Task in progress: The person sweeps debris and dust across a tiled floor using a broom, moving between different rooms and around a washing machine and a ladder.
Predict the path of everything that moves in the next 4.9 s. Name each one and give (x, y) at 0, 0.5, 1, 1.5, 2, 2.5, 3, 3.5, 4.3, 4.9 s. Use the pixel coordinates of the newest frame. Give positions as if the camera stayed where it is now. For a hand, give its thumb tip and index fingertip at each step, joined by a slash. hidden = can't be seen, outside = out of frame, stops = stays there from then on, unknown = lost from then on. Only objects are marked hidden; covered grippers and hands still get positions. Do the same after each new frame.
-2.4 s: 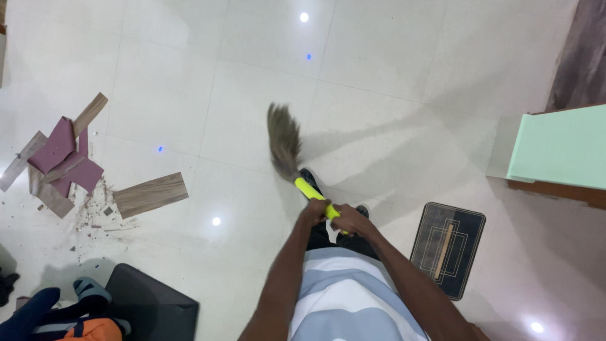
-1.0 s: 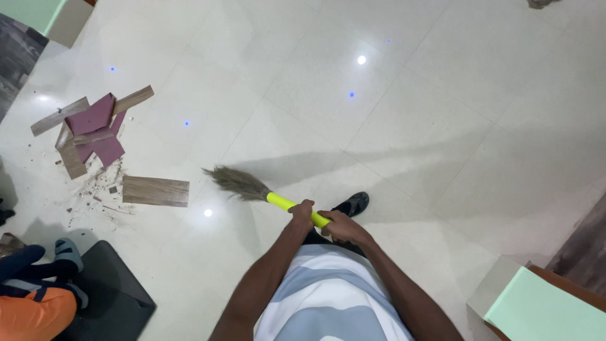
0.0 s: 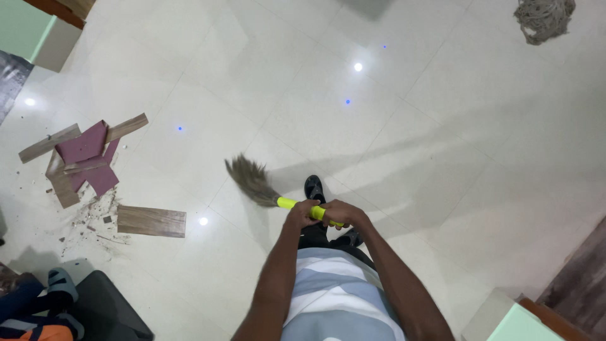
grass broom with neon yellow handle: (279, 201) (327, 131) (337, 96) (318, 73) (364, 7) (234, 46) outside outside outside outside
left hand: (320, 200)/(318, 204) (364, 174)/(339, 162) (370, 128)/(354, 126) (368, 88)/(355, 101) (395, 56)/(368, 49) (274, 41)/(269, 59) outside/(287, 0) outside outside outside
right hand: (327, 224)/(321, 219) (358, 206)/(361, 185) (364, 137)/(364, 126) (392, 75)/(374, 69) (390, 44)/(393, 31) (277, 25)/(272, 33) outside outside outside outside

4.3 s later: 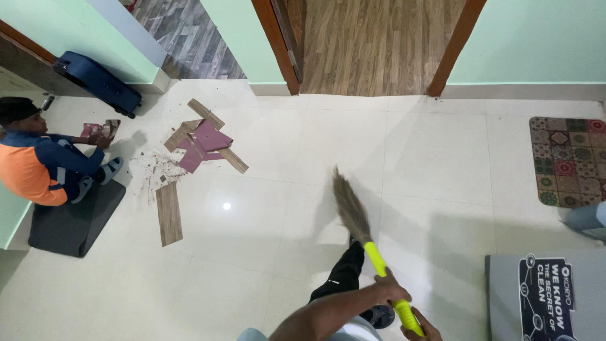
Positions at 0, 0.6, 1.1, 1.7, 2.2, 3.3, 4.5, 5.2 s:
grass broom with neon yellow handle: (368, 245) (373, 186) (386, 170) (418, 157) (416, 148) (407, 90) (425, 50) (389, 46)
left hand: (413, 298)/(381, 266) (403, 215)/(389, 218) (429, 199)/(404, 201) (458, 189)/(434, 189) (465, 158)/(433, 164) (442, 108)/(416, 123) (469, 74)/(435, 82) (421, 53)/(397, 66)
right hand: (401, 323)/(407, 302) (389, 235)/(397, 222) (408, 207)/(411, 199) (446, 192)/(443, 184) (482, 173)/(474, 166) (468, 92)/(459, 92) (502, 37)/(486, 37) (428, 40)/(419, 45)

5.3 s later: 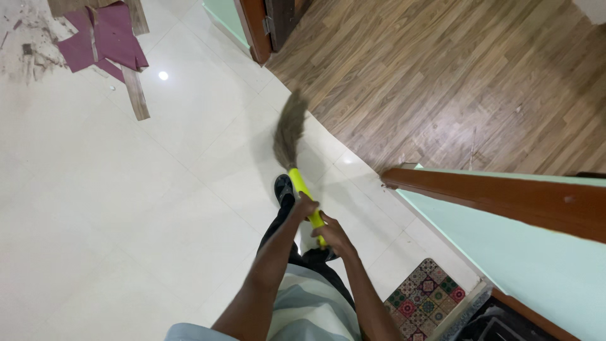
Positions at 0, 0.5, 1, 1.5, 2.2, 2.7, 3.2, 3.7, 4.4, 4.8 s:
grass broom with neon yellow handle: (294, 170) (287, 152) (296, 125) (251, 120) (233, 81) (187, 47) (171, 64) (216, 59) outside outside
left hand: (319, 201)/(296, 189) (344, 201)/(312, 185) (338, 154)/(312, 145) (305, 144)/(264, 149) (262, 103)/(260, 109) (231, 88)/(210, 89) (232, 86)/(239, 97) (247, 79)/(253, 90) (210, 36)/(219, 41) (204, 7)/(217, 16)
right hand: (315, 234)/(317, 212) (335, 237)/(339, 208) (328, 173)/(326, 158) (315, 150)/(303, 146) (245, 109)/(243, 115) (209, 100)/(213, 97) (226, 94)/(228, 89) (230, 85)/(231, 88) (209, 49)/(210, 37) (217, 19)/(215, 11)

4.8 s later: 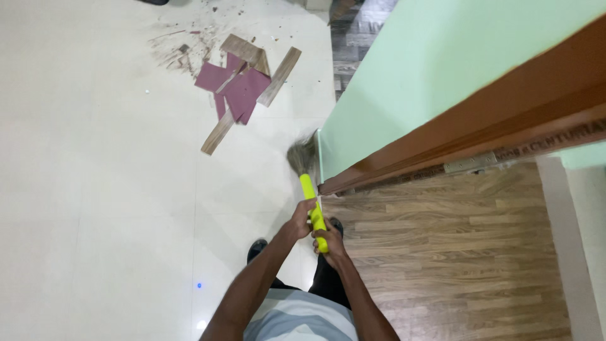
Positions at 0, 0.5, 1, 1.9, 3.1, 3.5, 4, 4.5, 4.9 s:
grass broom with neon yellow handle: (305, 177) (284, 189) (301, 248) (259, 279) (273, 258) (235, 339) (253, 281) outside outside
left hand: (314, 200)/(318, 204) (327, 227)/(322, 227) (338, 238)/(341, 235) (311, 269)/(314, 264) (315, 253)/(310, 252) (266, 302)/(263, 310) (287, 269)/(279, 271) (232, 317)/(221, 319) outside
right hand: (315, 232)/(318, 217) (357, 261)/(336, 248) (354, 245)/(345, 239) (341, 278)/(320, 262) (331, 300)/(323, 270) (297, 329)/(279, 309) (291, 313)/(293, 308) outside outside

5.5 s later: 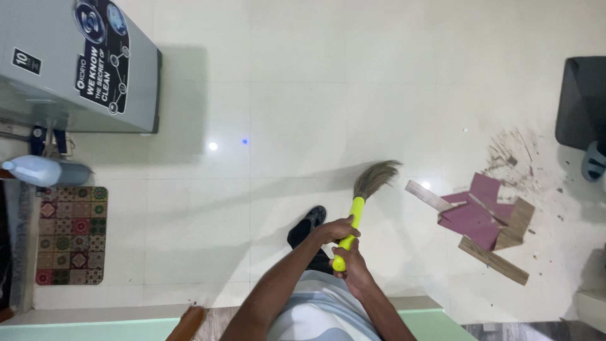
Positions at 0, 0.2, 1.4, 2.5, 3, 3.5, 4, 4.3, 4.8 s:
grass broom with neon yellow handle: (359, 200) (314, 176) (323, 135) (220, 68) outside (164, 13) outside outside outside
left hand: (358, 234)/(349, 216) (328, 212)/(314, 199) (318, 165)/(324, 164) (254, 85)/(254, 95) (272, 32)/(267, 36) (201, 23)/(193, 36) outside outside outside
right hand: (335, 249)/(339, 239) (316, 242)/(326, 219) (278, 154)/(277, 154) (245, 85)/(251, 89) (244, 28)/(256, 32) (202, 16)/(210, 21) outside outside outside

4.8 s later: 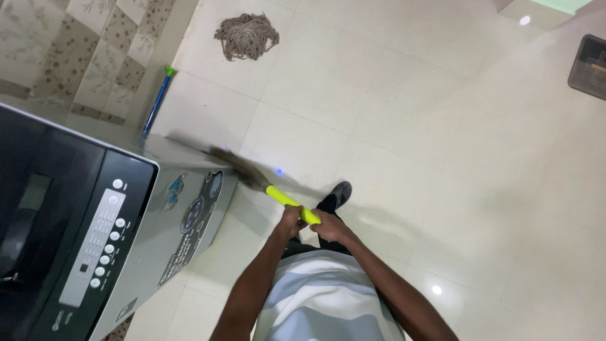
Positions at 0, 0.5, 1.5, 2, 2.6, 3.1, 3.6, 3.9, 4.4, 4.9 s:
grass broom with neon yellow handle: (270, 189) (377, 162) (267, 79) (362, 42) (311, 2) (368, 3) outside outside outside outside
left hand: (302, 204)/(298, 204) (383, 196)/(373, 181) (291, 94)/(292, 100) (367, 79)/(360, 89) (342, 41)/(338, 49) (389, 34)/(377, 43) (425, 0)/(409, 4) outside outside outside
right hand: (311, 226)/(308, 212) (371, 208)/(371, 205) (299, 98)/(296, 99) (353, 64)/(351, 67) (342, 27)/(345, 29) (396, 21)/(396, 32) outside outside outside outside

